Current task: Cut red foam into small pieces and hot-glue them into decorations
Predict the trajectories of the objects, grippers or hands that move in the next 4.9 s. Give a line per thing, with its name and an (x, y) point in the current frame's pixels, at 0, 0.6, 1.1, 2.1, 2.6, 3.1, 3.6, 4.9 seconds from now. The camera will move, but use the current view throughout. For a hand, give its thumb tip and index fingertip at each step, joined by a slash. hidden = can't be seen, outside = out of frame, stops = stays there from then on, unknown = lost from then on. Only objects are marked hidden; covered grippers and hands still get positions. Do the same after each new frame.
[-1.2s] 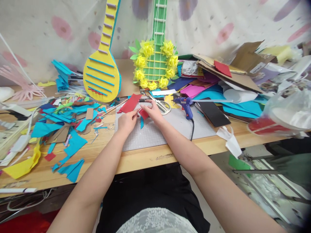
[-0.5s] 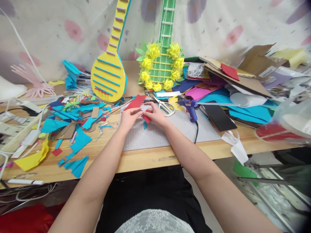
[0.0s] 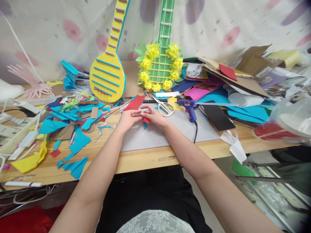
small red foam piece: (146, 119) (145, 112) (140, 107) (135, 108) (130, 109) (124, 110) stops
larger red foam sheet: (135, 103) (135, 103) (135, 103) (135, 103) (135, 103) (133, 104) (149, 98) (152, 97)
short white stick: (142, 112) (138, 112) hidden hidden (135, 106) (121, 106) (131, 108) (135, 107)
blue hot glue gun: (189, 107) (189, 107) (189, 107) (189, 107) (189, 107) (189, 107) (189, 107) (195, 93)
left hand: (145, 118)/(142, 112) (141, 115)/(134, 111) (138, 111)/(130, 110) (135, 111)/(131, 108) (136, 108)/(134, 106) (124, 106)/(122, 106) (134, 110)/(132, 109) (137, 111)/(136, 109)
right hand: (140, 114)/(140, 109) (141, 112)/(143, 105) (143, 109)/(149, 101) (144, 111)/(147, 104) (140, 113)/(142, 106) (136, 108)/(134, 105) (153, 99)/(153, 96) (187, 93)/(185, 96)

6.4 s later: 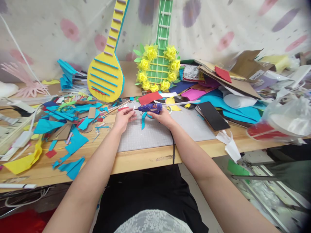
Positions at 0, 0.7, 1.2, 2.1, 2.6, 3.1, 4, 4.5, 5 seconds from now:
small red foam piece: (122, 109) (122, 109) (122, 109) (122, 109) (122, 109) (122, 109) (139, 109) (142, 110) (143, 111)
short white stick: (134, 108) (135, 108) (135, 109) (132, 106) (132, 106) (111, 99) (131, 105) (136, 110) (137, 110)
blue hot glue gun: (152, 108) (153, 107) (153, 106) (182, 102) (183, 104) stops
left hand: (136, 112)/(134, 109) (135, 112)/(134, 109) (136, 112)/(135, 110) (133, 110)/(132, 108) (133, 110)/(131, 108) (114, 103)/(113, 102) (132, 109)/(131, 105) (137, 114)/(135, 108) (137, 114)/(133, 106)
right hand: (147, 112)/(148, 109) (148, 112)/(149, 109) (149, 110)/(150, 110) (178, 104)/(179, 107) (178, 111)/(185, 108) (136, 110)/(138, 107) (142, 107)/(145, 108) (144, 108)/(148, 109) (144, 109)/(147, 110)

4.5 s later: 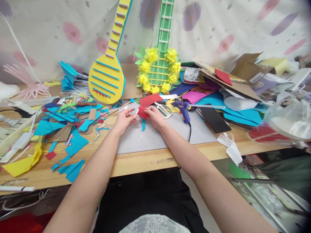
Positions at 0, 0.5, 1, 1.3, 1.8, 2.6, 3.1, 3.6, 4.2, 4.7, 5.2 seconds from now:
small red foam piece: (143, 113) (144, 113) (143, 114) (143, 114) (143, 114) (140, 107) (138, 104) (134, 106) (134, 109) (135, 109) (141, 109)
short white stick: (137, 111) (138, 112) (137, 112) (137, 112) (137, 112) (135, 109) (134, 108) (133, 107) (133, 110) (133, 110) (136, 113)
left hand: (138, 115)/(136, 109) (138, 116)/(134, 108) (137, 115)/(133, 108) (137, 116)/(133, 109) (137, 116)/(133, 109) (137, 113)/(136, 109) (138, 110)/(137, 108) (133, 111)/(131, 108) (135, 111)/(133, 108) (136, 111)/(133, 108) (138, 113)/(133, 110)
right hand: (144, 110)/(148, 111) (145, 111)/(148, 111) (144, 111)/(148, 112) (145, 111)/(148, 112) (144, 111)/(148, 112) (140, 112)/(144, 107) (135, 115)/(142, 108) (138, 114)/(145, 110) (138, 117)/(143, 112) (137, 114)/(143, 110) (141, 111)/(146, 106)

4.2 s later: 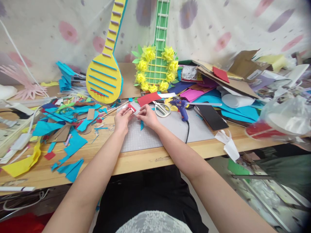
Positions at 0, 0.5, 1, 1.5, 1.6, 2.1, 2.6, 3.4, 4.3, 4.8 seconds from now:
small red foam piece: (131, 108) (132, 108) (138, 108) (137, 108) (137, 108) (137, 108) (136, 109) stops
left hand: (133, 110)/(131, 107) (134, 110)/(131, 107) (136, 112)/(131, 109) (136, 112)/(127, 111) (136, 112)/(127, 111) (136, 112)/(128, 112) (137, 112)/(127, 113) (137, 112)/(129, 112) (133, 111)/(124, 109) (132, 112)/(124, 110)
right hand: (136, 116)/(141, 111) (135, 113)/(141, 109) (139, 110)/(144, 104) (138, 110)/(143, 105) (138, 110)/(143, 105) (138, 111)/(142, 106) (137, 112)/(142, 106) (135, 115)/(142, 105) (160, 111)/(162, 106) (161, 114)/(165, 114)

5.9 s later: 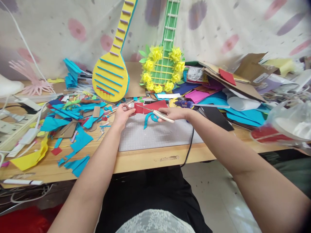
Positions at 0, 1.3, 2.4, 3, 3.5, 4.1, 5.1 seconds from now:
small red foam piece: (139, 108) (142, 112) (141, 111) (141, 111) (142, 114) stops
white-handled scissors: (157, 114) (160, 114) (157, 115) (158, 114) (158, 115) (159, 115) (163, 106)
left hand: (135, 109)/(127, 106) (138, 112)/(131, 108) (137, 111)/(129, 108) (137, 111)/(129, 108) (139, 113)/(131, 109) (140, 114)/(133, 109) (140, 111)/(131, 110)
right hand: (157, 121)/(157, 117) (159, 120)/(162, 119) (154, 120)/(160, 121) (156, 119)/(162, 121) (155, 120)/(162, 121) (157, 120)/(160, 122) (141, 105)/(141, 101)

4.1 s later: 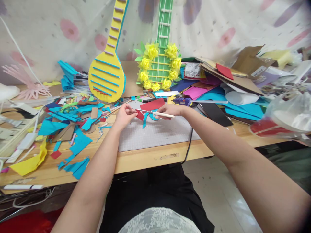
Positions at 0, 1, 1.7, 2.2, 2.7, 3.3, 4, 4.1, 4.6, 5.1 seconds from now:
small red foam piece: (140, 116) (140, 116) (140, 116) (140, 110) (138, 108) (140, 109) stops
white-handled scissors: (157, 113) (161, 104) stops
left hand: (138, 114)/(131, 109) (137, 111)/(129, 109) (139, 110)/(129, 109) (137, 110)/(132, 109) (137, 108)/(129, 108) (137, 108)/(128, 107) (139, 109)/(130, 107) stops
right hand: (155, 118)/(159, 120) (139, 104)/(139, 100) (139, 109)/(139, 102) (142, 109)/(137, 106) (141, 109)/(140, 99) (145, 108)/(147, 102) (141, 109)/(142, 103) stops

